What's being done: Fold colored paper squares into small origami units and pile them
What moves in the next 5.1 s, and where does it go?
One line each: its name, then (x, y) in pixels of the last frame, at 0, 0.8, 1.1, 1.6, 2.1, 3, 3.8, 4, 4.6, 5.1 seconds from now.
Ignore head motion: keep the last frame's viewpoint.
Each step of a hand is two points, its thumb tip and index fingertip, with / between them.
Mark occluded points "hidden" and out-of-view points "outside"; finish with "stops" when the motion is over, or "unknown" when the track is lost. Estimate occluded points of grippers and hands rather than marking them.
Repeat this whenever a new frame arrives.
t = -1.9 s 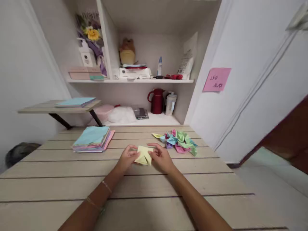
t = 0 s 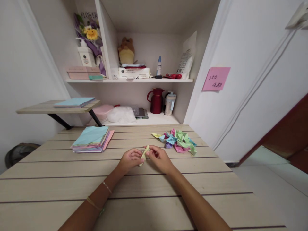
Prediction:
yellow origami paper: (145, 153) (145, 151) (144, 154) (141, 155) (143, 154) (143, 157) (141, 149) (142, 150) stops
left hand: (144, 161)/(141, 156) (145, 160)/(142, 156) (143, 158)/(142, 154) (140, 156)/(139, 153) (140, 154)/(139, 155) (141, 155)/(140, 148) (138, 152)/(135, 150) (142, 156)/(139, 150) stops
right hand: (148, 154)/(145, 149) (147, 156)/(144, 149) (147, 158)/(144, 146) (147, 154)/(143, 152) (148, 153)/(146, 153) (148, 153)/(145, 153) (143, 159)/(144, 155) (146, 153)/(146, 154) (148, 155)/(146, 151) (149, 152)/(146, 151)

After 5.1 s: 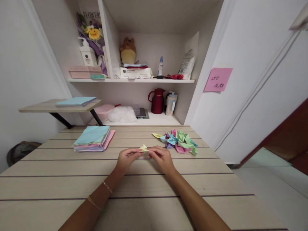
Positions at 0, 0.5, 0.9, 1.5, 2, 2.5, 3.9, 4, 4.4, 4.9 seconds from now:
yellow origami paper: (144, 150) (143, 152) (144, 158) (146, 160) (140, 160) (142, 160) (143, 154) (143, 154) (143, 154) (147, 157)
right hand: (150, 153)/(147, 151) (148, 155)/(146, 151) (147, 155)/(147, 153) (148, 153)/(149, 155) (145, 169)/(142, 160) (146, 158)/(147, 152) (147, 158)/(146, 151) (147, 158)/(146, 152) (147, 158)/(146, 152) (149, 158)/(147, 155)

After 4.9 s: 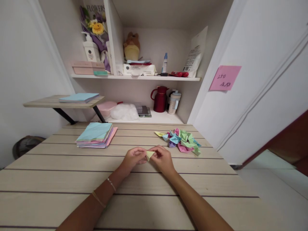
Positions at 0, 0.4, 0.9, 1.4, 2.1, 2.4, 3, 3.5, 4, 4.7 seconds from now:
right hand: (151, 155)/(149, 152) (151, 157)/(149, 155) (150, 165)/(144, 155) (150, 156)/(147, 154) (150, 154)/(150, 153) (153, 149)/(154, 149) (150, 154)/(148, 153) stops

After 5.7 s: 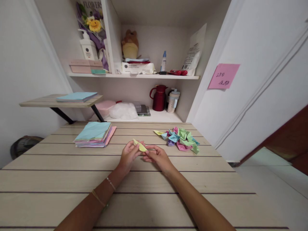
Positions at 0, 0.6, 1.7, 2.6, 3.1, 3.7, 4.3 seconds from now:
light blue paper square: (93, 131) (93, 131) (94, 131) (131, 137) (149, 139) (147, 140) (146, 142)
left hand: (139, 145)/(139, 143) (139, 146)/(141, 140) (105, 140)/(104, 139) (135, 150)/(137, 147) (138, 149)/(130, 133) (141, 152)/(140, 148) (141, 147)/(134, 138)
right hand: (147, 152)/(145, 148) (152, 149)/(148, 147) (174, 136)/(175, 132) (148, 159)/(151, 137) (157, 148)/(156, 140) (154, 149)/(153, 146) (155, 145)/(159, 134)

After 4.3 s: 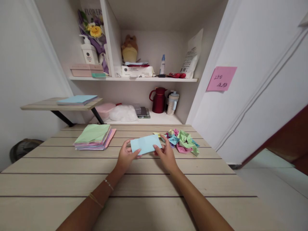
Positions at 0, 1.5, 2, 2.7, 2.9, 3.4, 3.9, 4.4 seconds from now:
light blue paper square: (145, 144) (146, 145) (141, 152) (143, 152) (144, 152) (145, 156) stops
left hand: (140, 149)/(134, 140) (142, 154)/(141, 153) (139, 150)/(142, 145) (141, 151)/(141, 145) (143, 154)/(138, 140) (145, 158)/(138, 139) (146, 160)/(140, 140) (145, 157)/(138, 139)
right hand: (155, 147)/(159, 137) (150, 152)/(148, 151) (147, 159)/(147, 158) (150, 153)/(148, 150) (150, 153)/(149, 149) (147, 155)/(149, 147) stops

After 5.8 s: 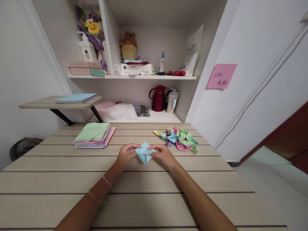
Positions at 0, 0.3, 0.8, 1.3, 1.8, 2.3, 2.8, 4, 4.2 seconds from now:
left hand: (141, 153)/(140, 148) (143, 154)/(141, 152) (143, 155)/(140, 149) (142, 153)/(141, 149) (142, 151)/(140, 149) (145, 155)/(144, 151) (145, 153)/(144, 151) (139, 147)/(143, 149) (140, 146)/(143, 148)
right hand: (149, 155)/(149, 150) (150, 150)/(150, 151) (153, 147)/(153, 141) (149, 154)/(146, 148) (151, 149)/(150, 147) (150, 149)/(149, 148) (148, 151)/(148, 148) (147, 158)/(147, 141) (150, 158)/(142, 144)

